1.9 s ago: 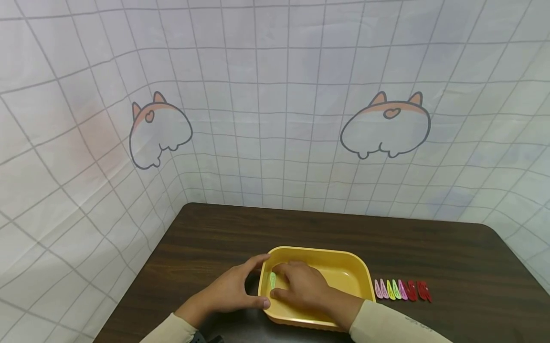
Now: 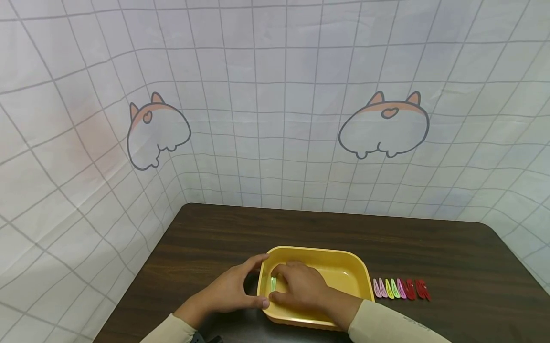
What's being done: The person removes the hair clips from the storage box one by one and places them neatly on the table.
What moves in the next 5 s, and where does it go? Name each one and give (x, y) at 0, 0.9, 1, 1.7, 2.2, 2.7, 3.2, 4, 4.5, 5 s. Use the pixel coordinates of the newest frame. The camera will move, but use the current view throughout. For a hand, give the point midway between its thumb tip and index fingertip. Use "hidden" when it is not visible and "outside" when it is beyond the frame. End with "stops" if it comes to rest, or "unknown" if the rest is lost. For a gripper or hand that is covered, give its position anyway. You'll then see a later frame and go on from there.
light green hair clip: (273, 284) (285, 283) (289, 282) (316, 279) (337, 276) (360, 274) (384, 272) (414, 274) (423, 278) (431, 285)
right hand: (271, 281) (282, 280) (284, 281) (312, 278) (332, 275) (353, 273) (376, 271) (405, 272) (413, 276) (421, 283)

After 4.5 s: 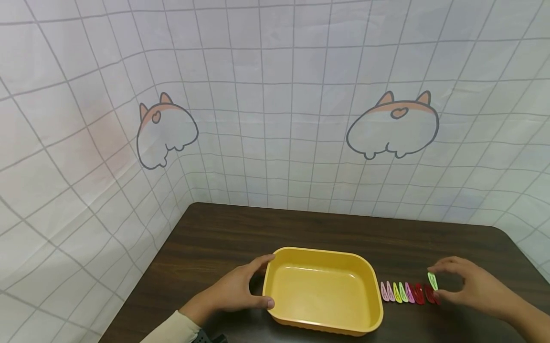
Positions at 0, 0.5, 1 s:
light green hair clip: (433, 281) (441, 289) (439, 291)
right hand: (423, 280) (431, 287) (431, 289)

